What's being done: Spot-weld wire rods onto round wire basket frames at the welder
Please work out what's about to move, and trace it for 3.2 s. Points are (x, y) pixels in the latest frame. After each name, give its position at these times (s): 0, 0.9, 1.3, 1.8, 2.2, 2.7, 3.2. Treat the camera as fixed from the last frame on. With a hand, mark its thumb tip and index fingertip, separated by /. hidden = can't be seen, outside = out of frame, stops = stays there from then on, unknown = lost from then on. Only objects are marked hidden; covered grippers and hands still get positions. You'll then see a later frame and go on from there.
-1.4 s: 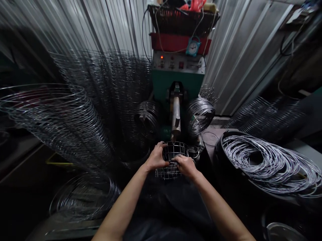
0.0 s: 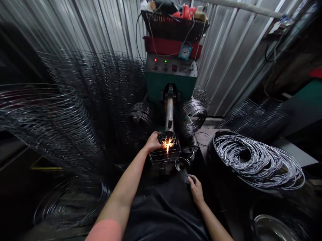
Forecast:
small wire basket: (165, 149) (166, 161) (165, 157) (162, 158) (154, 165) (68, 187) (65, 204)
wire frame jig: hidden hidden hidden hidden (171, 164) (154, 170) (151, 177)
left hand: (164, 146)/(162, 134) (164, 160)/(163, 144) (164, 139)/(160, 143) (161, 142)/(161, 142) (148, 161)/(152, 167) (45, 183)/(51, 181) (94, 202)/(91, 201)
right hand: (189, 176)/(187, 176) (186, 187)/(184, 187) (172, 140)/(171, 141) (171, 135)/(172, 138) (172, 142)/(174, 145) (155, 158)/(161, 160) (155, 164)/(161, 167)

